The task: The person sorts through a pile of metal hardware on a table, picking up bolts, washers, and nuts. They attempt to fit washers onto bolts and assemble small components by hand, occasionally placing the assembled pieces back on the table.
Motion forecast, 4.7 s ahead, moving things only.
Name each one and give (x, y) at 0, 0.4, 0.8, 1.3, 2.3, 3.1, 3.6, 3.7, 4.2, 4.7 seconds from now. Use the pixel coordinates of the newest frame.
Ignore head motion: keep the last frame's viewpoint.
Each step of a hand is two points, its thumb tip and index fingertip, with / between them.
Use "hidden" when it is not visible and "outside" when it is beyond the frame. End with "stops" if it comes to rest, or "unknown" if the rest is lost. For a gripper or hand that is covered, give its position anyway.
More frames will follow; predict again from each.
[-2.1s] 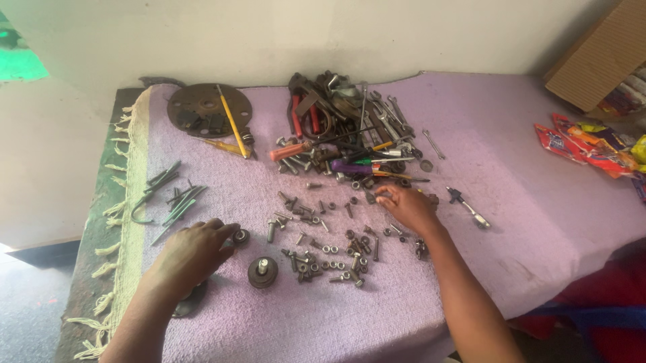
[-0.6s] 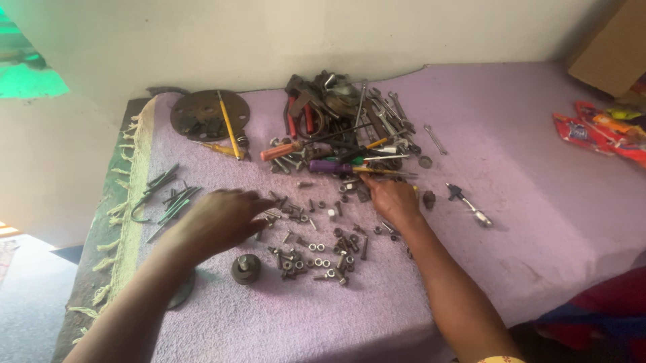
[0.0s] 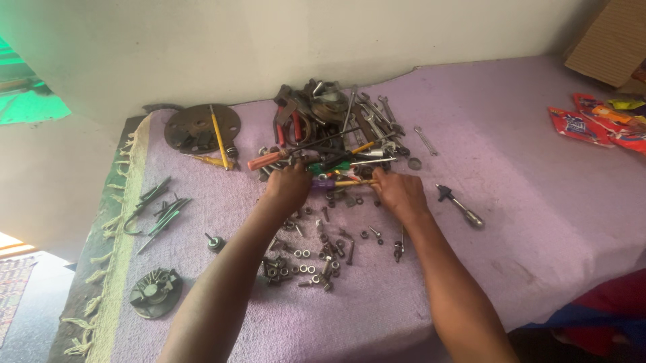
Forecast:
purple-handled screwdriver: (341, 184) (400, 139) (413, 155) (418, 165) stops
dark ring washer: hidden hidden hidden hidden (366, 190) (275, 190) (271, 209) stops
left hand: (304, 182)/(308, 175) (329, 177)/(332, 160) (336, 197)/(342, 178) (337, 187)/(342, 178) (333, 189)/(333, 182) (213, 226)/(212, 224) (221, 231)/(217, 230) (225, 231)/(222, 229) (219, 236)/(217, 235) (211, 230)/(210, 229)
right hand: (371, 184)/(379, 182) (424, 165)/(431, 171) (432, 169)/(437, 168) (360, 208)/(359, 198) (368, 194)/(368, 190) (282, 194)/(279, 190) (277, 211)/(277, 205) (277, 212)/(276, 205) (278, 213)/(276, 206) (277, 217)/(276, 209)

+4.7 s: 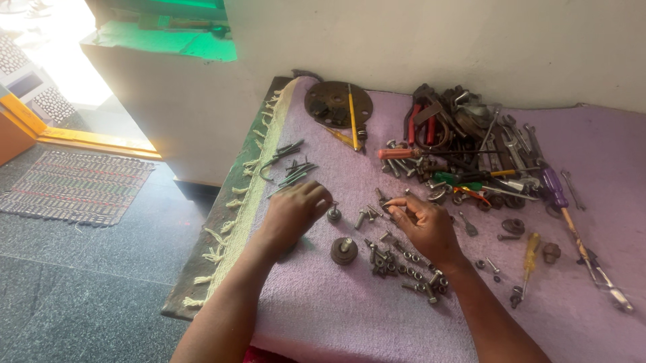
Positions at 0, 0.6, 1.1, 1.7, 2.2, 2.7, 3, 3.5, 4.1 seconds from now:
dark ring washer: (384, 205) (383, 208) (375, 214) (371, 218) (375, 212) (348, 192) (351, 196) (335, 203) hidden
left hand: (330, 202)/(328, 200) (332, 204)/(329, 200) (338, 205)/(337, 198) (363, 232)/(366, 223) (337, 208)/(342, 200) (334, 206)/(340, 197) (329, 205)/(337, 195) (330, 209)/(336, 195) (331, 212)/(333, 208)
right hand: (391, 211)/(391, 203) (390, 213)/(387, 206) (384, 218)/(380, 212) (372, 227)/(372, 222) (379, 215)/(378, 212) (354, 194)/(350, 193) (356, 198)/(353, 200) (344, 202)/(341, 205) (362, 213)/(356, 207)

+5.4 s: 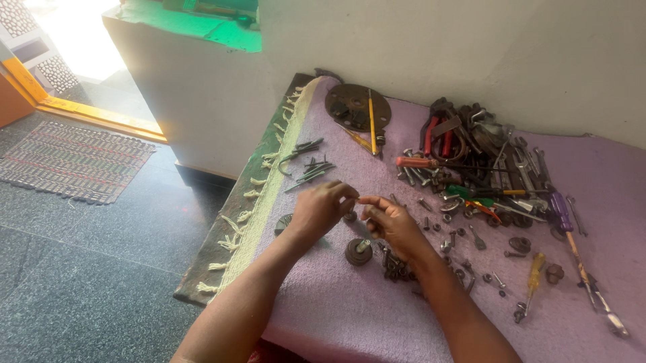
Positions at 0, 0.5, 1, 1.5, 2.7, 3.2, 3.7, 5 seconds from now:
left hand: (356, 198)/(354, 198) (357, 207)/(358, 203) (355, 209)/(352, 203) (354, 212)/(355, 201) (348, 208)/(353, 198) (371, 217)/(375, 204) (366, 206)/(364, 204) (354, 202)/(359, 195)
right hand: (368, 209)/(359, 203) (356, 211)/(352, 212) (356, 213)/(352, 211) (376, 215)/(369, 200) (377, 215)/(366, 204) (375, 209)/(372, 183) (379, 211)/(381, 177) (380, 214)/(371, 195)

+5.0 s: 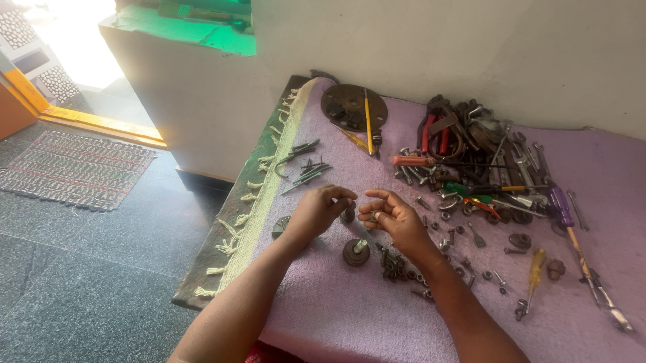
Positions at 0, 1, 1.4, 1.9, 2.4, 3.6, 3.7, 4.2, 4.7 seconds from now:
left hand: (349, 202)/(354, 195) (364, 213)/(366, 207) (344, 203)/(342, 202) (347, 202)/(345, 204) (361, 205)/(360, 198) (347, 197)/(349, 192) (350, 201)/(351, 195) (350, 203)/(350, 198) (346, 212)/(347, 208)
right hand: (376, 213)/(366, 194) (371, 209)/(375, 182) (374, 210)/(373, 184) (371, 213)/(363, 196) (376, 209)/(375, 179) (375, 205)/(375, 180) (374, 206)/(374, 181) (375, 207)/(371, 186) (396, 197)/(394, 179)

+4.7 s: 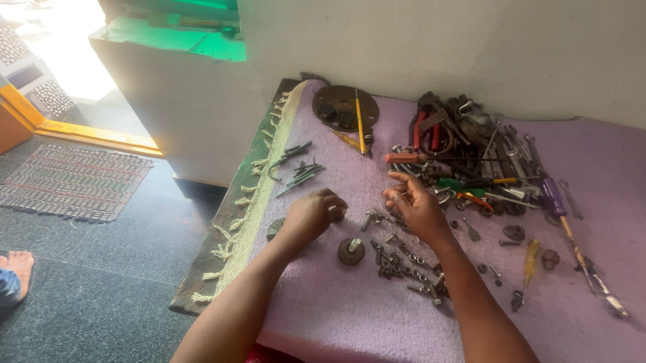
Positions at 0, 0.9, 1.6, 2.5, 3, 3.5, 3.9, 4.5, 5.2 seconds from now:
thin bolt with stacked washers: (336, 214) (345, 216) (342, 216) (351, 214) (366, 210) (402, 202) (386, 203) (369, 206) (370, 207)
left hand: (342, 211)/(344, 207) (350, 223)/(354, 208) (351, 218)/(353, 212) (351, 218)/(354, 206) (358, 217)/(360, 208) (361, 257)/(373, 244) (361, 216)/(363, 195) (366, 217)/(369, 195) (355, 217)/(371, 203)
right hand: (391, 194)/(389, 176) (388, 220)/(380, 206) (458, 211)/(451, 206) (361, 218)/(357, 207) (378, 202)/(375, 202) (421, 181)/(418, 186) (411, 187)/(406, 192) (398, 196)/(391, 199) (388, 196)/(361, 204)

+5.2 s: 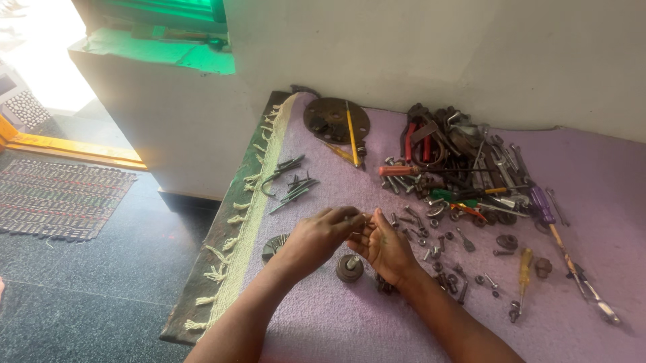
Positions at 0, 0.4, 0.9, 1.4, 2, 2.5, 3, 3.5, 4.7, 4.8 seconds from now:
thin bolt with stacked washers: (363, 221) (361, 224) (341, 208) (335, 192) (335, 193) (336, 195) (335, 195) (326, 186) (317, 179) (322, 182)
handful of metal washers: hidden (367, 230) (371, 226) (372, 225) (373, 224) (373, 226) (375, 227) hidden (337, 227) (337, 227)
left hand: (349, 232)/(365, 218) (348, 234)/(365, 219) (343, 220)/(349, 199) (333, 201)/(333, 184) (334, 202)/(335, 184) (335, 203)/(336, 185) (335, 203)/(334, 184) (328, 192)/(327, 174) (323, 191)/(317, 169) (326, 192)/(322, 171)
right hand: (380, 209)/(353, 218) (379, 212)/(355, 219) (383, 210)/(360, 209) (372, 217)/(365, 210) (386, 207)/(364, 206) (390, 203)/(364, 207) (382, 216)/(366, 206) (343, 213)/(330, 205) (353, 175)/(353, 176) (358, 172)/(359, 169)

